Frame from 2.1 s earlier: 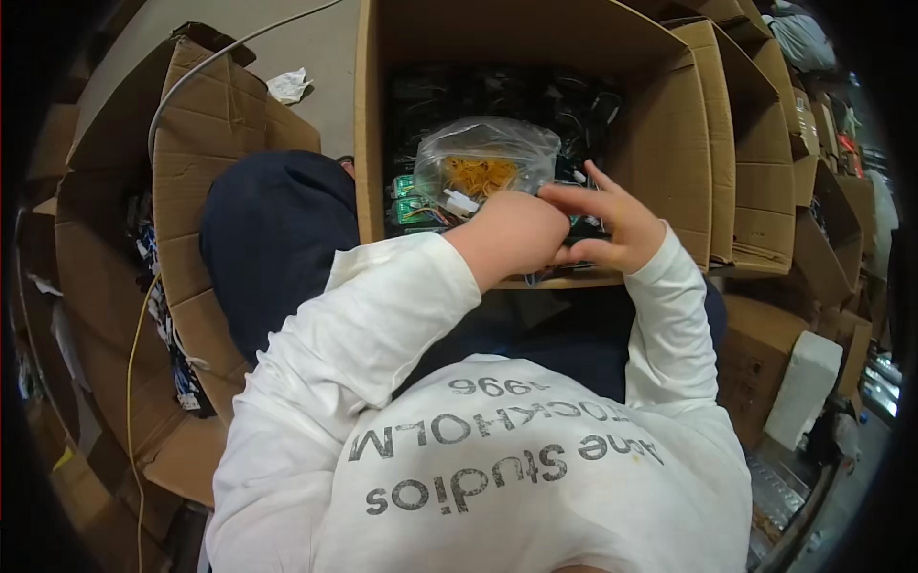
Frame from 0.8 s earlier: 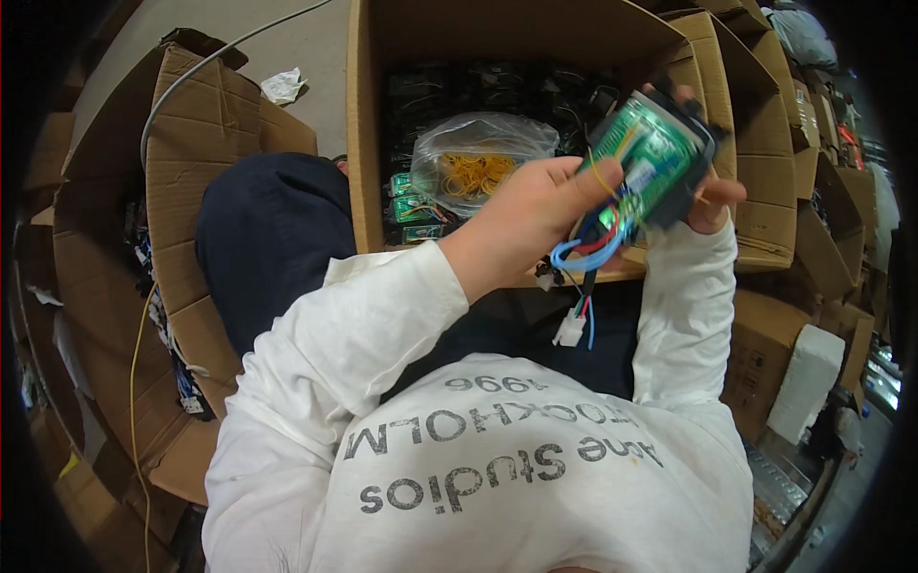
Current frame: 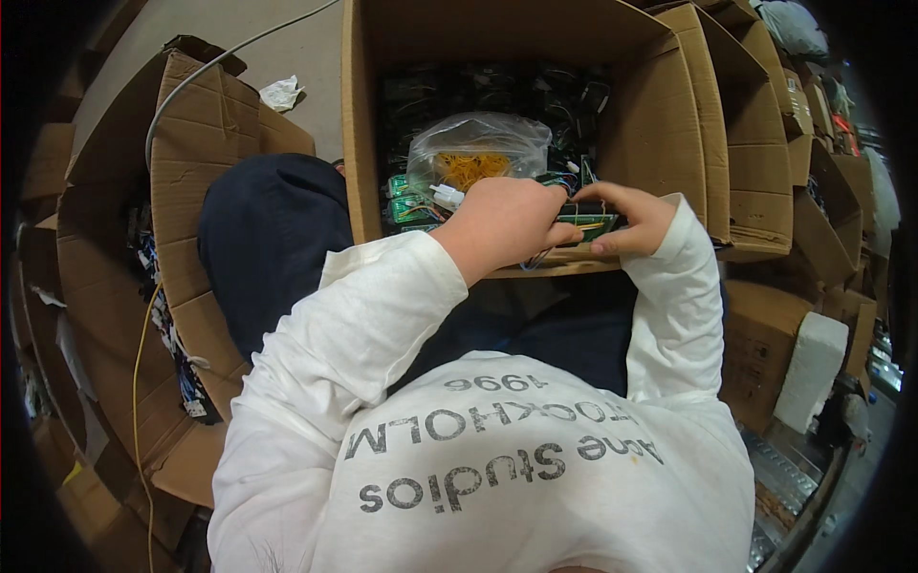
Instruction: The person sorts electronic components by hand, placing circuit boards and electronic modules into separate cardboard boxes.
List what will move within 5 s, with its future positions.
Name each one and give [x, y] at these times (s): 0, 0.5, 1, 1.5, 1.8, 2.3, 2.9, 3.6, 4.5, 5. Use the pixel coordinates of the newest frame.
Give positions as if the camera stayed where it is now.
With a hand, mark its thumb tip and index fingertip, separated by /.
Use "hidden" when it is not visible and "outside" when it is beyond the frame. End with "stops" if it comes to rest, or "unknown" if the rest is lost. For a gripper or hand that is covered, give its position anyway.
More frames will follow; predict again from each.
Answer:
green circuit board modules with black casings and wires: [585, 222] [755, 147] hidden hidden hidden hidden hidden hidden hidden hidden
green circuit board modules with black casings and wires: hidden hidden hidden hidden hidden [507, 196] [538, 198] [511, 211] [614, 137] [576, 118]
left hand: [571, 240]/[542, 217] [559, 294]/[561, 262] [547, 287]/[551, 267] [545, 288]/[545, 273] [543, 289]/[543, 276] [539, 288]/[541, 271] [544, 289]/[547, 269] [550, 289]/[553, 274] [562, 284]/[550, 261] [589, 158]/[565, 145]
right hand: [594, 234]/[584, 199] [728, 122]/[706, 117] [484, 206]/[478, 191] [488, 201]/[472, 184] [487, 207]/[474, 191] [503, 135]/[504, 130] [544, 191]/[556, 183] [524, 207]/[529, 188] [667, 163]/[672, 137] [622, 161]/[627, 121]

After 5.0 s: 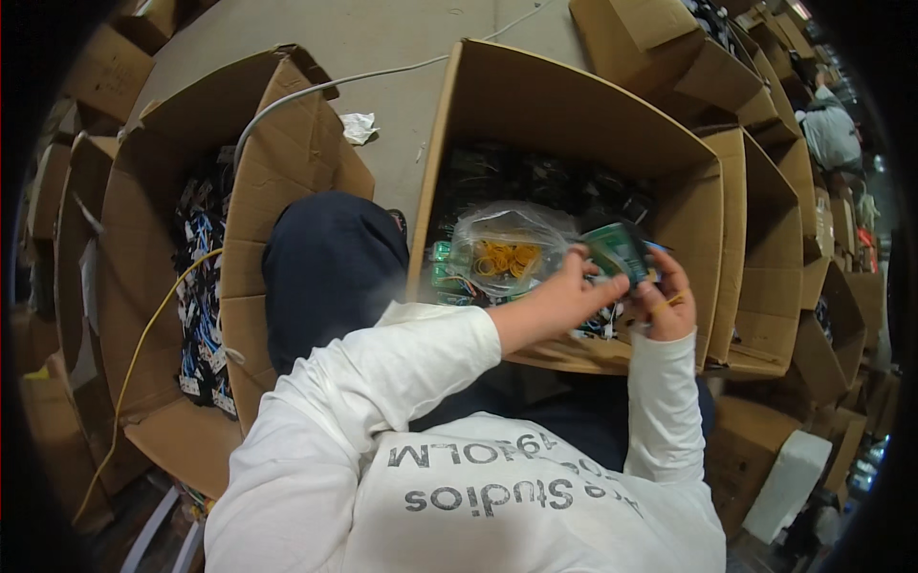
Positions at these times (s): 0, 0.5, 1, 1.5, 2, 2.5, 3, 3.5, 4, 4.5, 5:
green circuit board modules with black casings and wires: [617, 254] [608, 261] [642, 266] [618, 261] [627, 271] [640, 279] [635, 285] [648, 347] [623, 290] [607, 315] [609, 337]
yellow rubber band: [674, 299] [623, 325] [654, 332] [653, 294] [621, 306] [651, 301] [685, 294] [661, 295] [664, 302] [626, 309] [626, 325]
left hand: [619, 281]/[601, 262] [586, 222]/[565, 213] [559, 203]/[597, 229] [601, 226]/[566, 208] [602, 287]/[593, 225] [615, 272]/[594, 271] [625, 298]/[595, 290] [624, 361]/[605, 333] [616, 294]/[581, 288] [594, 324]/[563, 310] [601, 344]/[569, 326]
right hand: [645, 285]/[658, 249] [590, 320]/[591, 273] [646, 330]/[604, 307] [641, 263]/[635, 250] [611, 276]/[608, 248] [657, 271]/[640, 247] [670, 281]/[674, 217] [686, 253]/[649, 247] [627, 319]/[676, 226] [608, 335]/[619, 302] [612, 350]/[617, 328]

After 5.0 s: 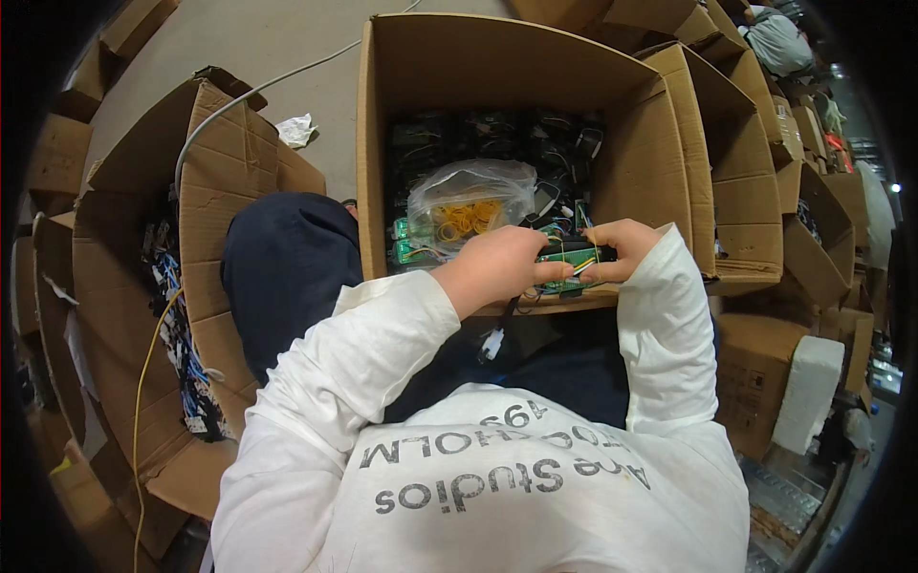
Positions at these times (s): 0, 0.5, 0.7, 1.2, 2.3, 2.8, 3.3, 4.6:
green circuit board modules with black casings and wires: [574, 264] [566, 269] [573, 263] [652, 182] hidden hidden hidden hidden
yellow rubber band: [595, 252] [586, 258] [594, 253] [655, 182] hidden hidden hidden hidden
left hand: [571, 275]/[535, 266] [563, 281]/[528, 269] [570, 275]/[534, 263] [561, 221]/[552, 189] [525, 322]/[524, 315] [520, 325]/[522, 313] [525, 320]/[524, 305] [520, 328]/[525, 314]
right hand: [587, 281]/[588, 258] [591, 291]/[584, 272] [601, 286]/[601, 269] [676, 204]/[670, 182] [473, 250]/[464, 229] [485, 233]/[485, 222] [490, 212]/[485, 206] [483, 279]/[492, 258]

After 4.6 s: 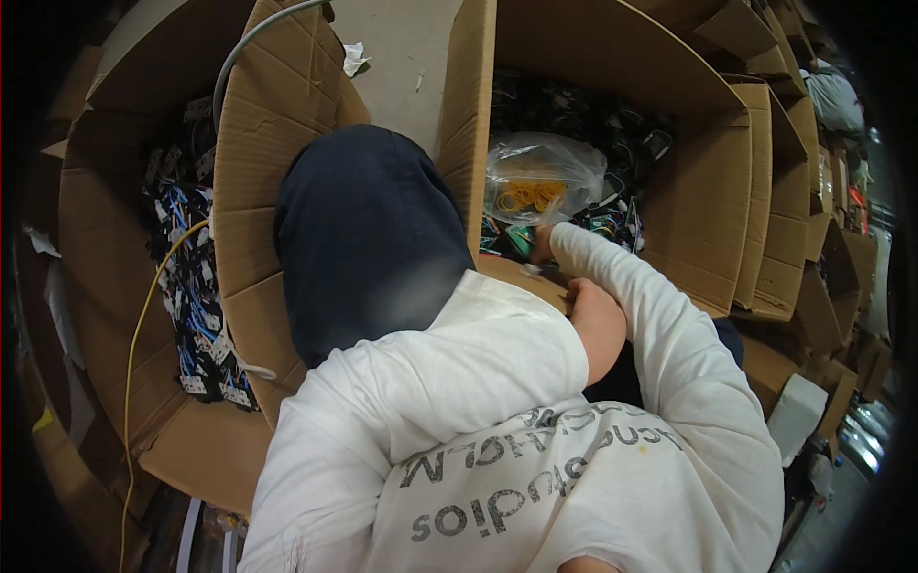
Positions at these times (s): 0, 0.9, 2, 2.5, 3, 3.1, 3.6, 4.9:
green circuit board modules with black casings and wires: [525, 244] [616, 218] [688, 208] [697, 252] [703, 250] [700, 247] [704, 246] [699, 306]
left hand: [592, 327]/[596, 313] [612, 322]/[606, 305] [710, 269]/[687, 192] [701, 308]/[706, 274] [708, 301]/[698, 271] [701, 301]/[690, 279] [701, 295]/[694, 280] [675, 338]/[666, 318]
right hand: [531, 257]/[540, 236] [653, 247]/[646, 222] [648, 261]/[653, 216] [715, 260]/[694, 224] [714, 253]/[714, 216] [710, 252]/[712, 214] [711, 263]/[693, 217] [803, 285]/[772, 197]

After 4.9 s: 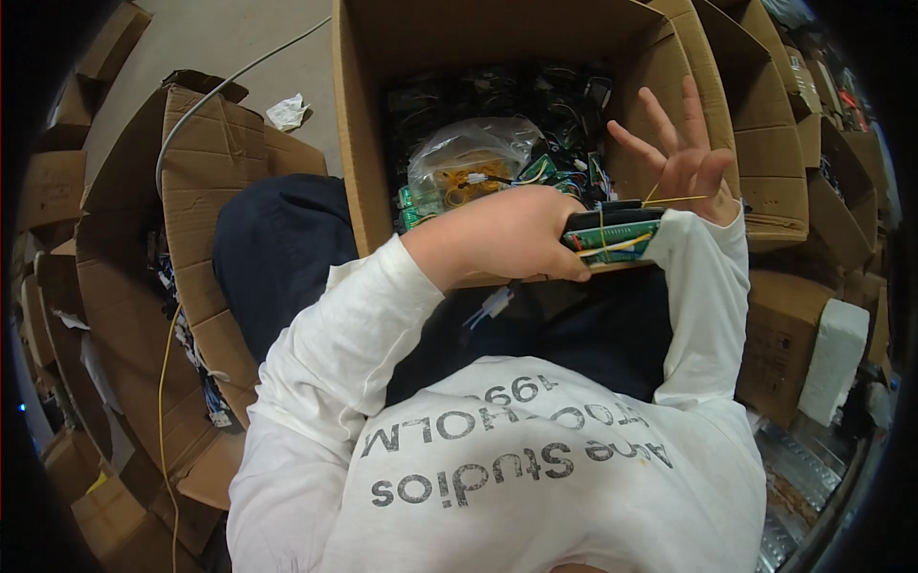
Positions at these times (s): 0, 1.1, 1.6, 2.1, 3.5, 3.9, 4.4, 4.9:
green circuit board modules with black casings and wires: [610, 236] [581, 186] [561, 175] [538, 191] [551, 231] [622, 225] [597, 185] [579, 199]
yellow rubber band: [660, 199] [632, 193] [609, 188] [570, 206] [576, 207] [649, 170] [678, 177] [609, 185]
left hand: [584, 281]/[572, 261] [525, 187]/[550, 154] [516, 185]/[528, 163] [516, 207]/[515, 193] [526, 245]/[527, 240] [580, 258]/[571, 230] [600, 245]/[587, 243] [568, 236]/[541, 214]
right hand: [744, 163]/[682, 81] [644, 158]/[608, 108] [568, 203]/[586, 126] [535, 242]/[545, 160] [551, 240]/[534, 197] [675, 118]/[652, 121] [662, 219]/[650, 91] [600, 215]/[597, 171]

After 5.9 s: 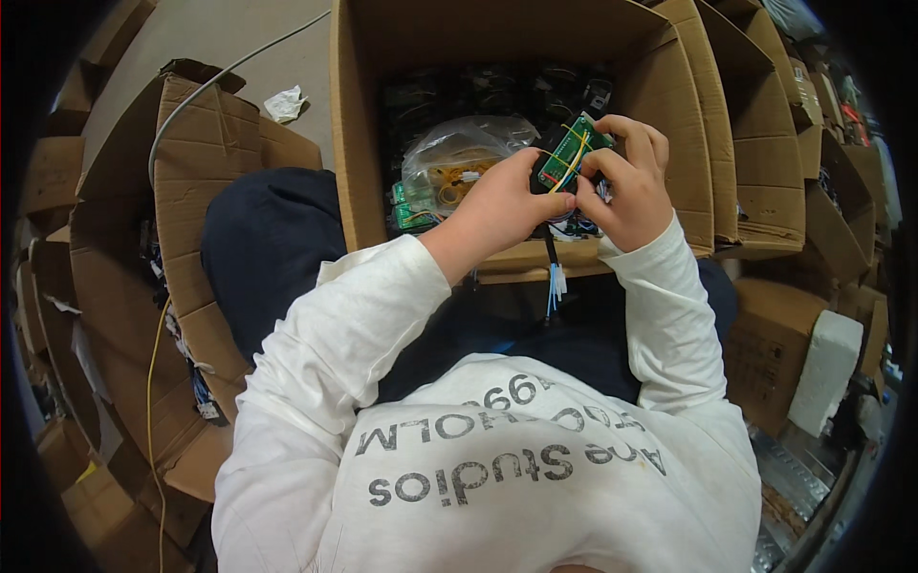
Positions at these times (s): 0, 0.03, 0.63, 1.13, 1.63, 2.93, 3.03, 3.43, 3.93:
green circuit board modules with black casings and wires: [571, 155] [572, 155] [596, 161] [789, 146] hidden hidden hidden hidden hidden
left hand: [573, 202]/[555, 178] [573, 203]/[554, 180] [587, 212]/[569, 180] [557, 251]/[553, 226] [542, 289]/[544, 273] [536, 294]/[533, 283] stops
right hand: [587, 181]/[595, 173] [588, 183]/[595, 175] [611, 154]/[603, 138] [773, 147]/[757, 131] [467, 212]/[463, 205] [474, 163]/[471, 155] [488, 151]/[486, 145] [506, 197]/[500, 177] [569, 159]/[576, 150]

